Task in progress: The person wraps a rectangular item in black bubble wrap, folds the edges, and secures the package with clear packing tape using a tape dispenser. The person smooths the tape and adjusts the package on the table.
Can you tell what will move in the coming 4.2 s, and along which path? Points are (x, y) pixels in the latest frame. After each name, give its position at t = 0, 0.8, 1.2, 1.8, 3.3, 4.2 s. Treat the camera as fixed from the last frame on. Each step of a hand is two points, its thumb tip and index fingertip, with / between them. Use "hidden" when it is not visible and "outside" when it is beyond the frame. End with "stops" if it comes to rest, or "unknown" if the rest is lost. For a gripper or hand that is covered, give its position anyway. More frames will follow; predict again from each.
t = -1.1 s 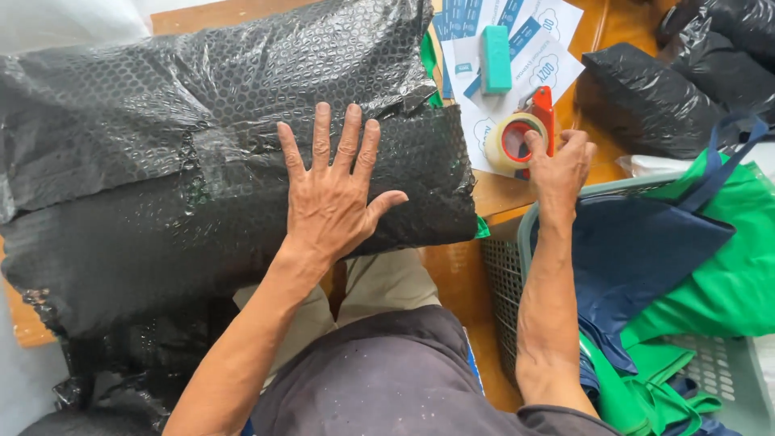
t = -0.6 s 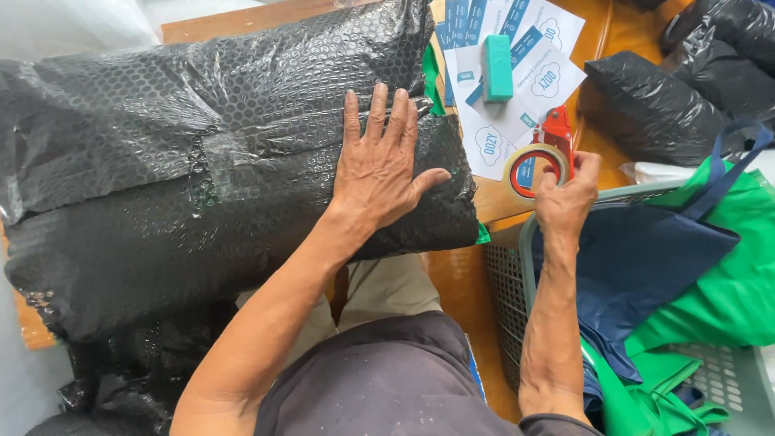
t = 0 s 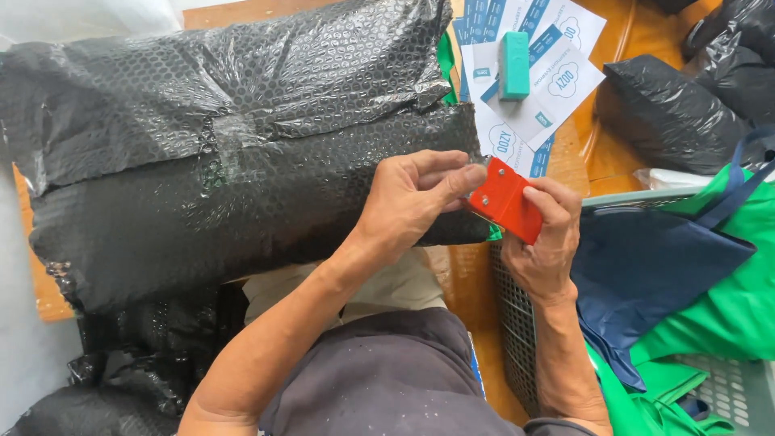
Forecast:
red tape dispenser with clear tape roll: (507, 201) (479, 214) (477, 215) (473, 223) (546, 163) (580, 152)
strip of clear packing tape: hidden hidden hidden (415, 194) (446, 138) (492, 185)
left hand: (484, 171)/(469, 155) (432, 177)/(421, 144) (414, 174)/(406, 133) (394, 170)/(382, 129) (429, 127)/(402, 83) (483, 186)/(465, 122)
right hand: (515, 205)/(529, 187) (487, 222)/(473, 206) (489, 223)/(470, 204) (489, 235)/(467, 215) (549, 154)/(553, 136) (512, 185)/(512, 196)

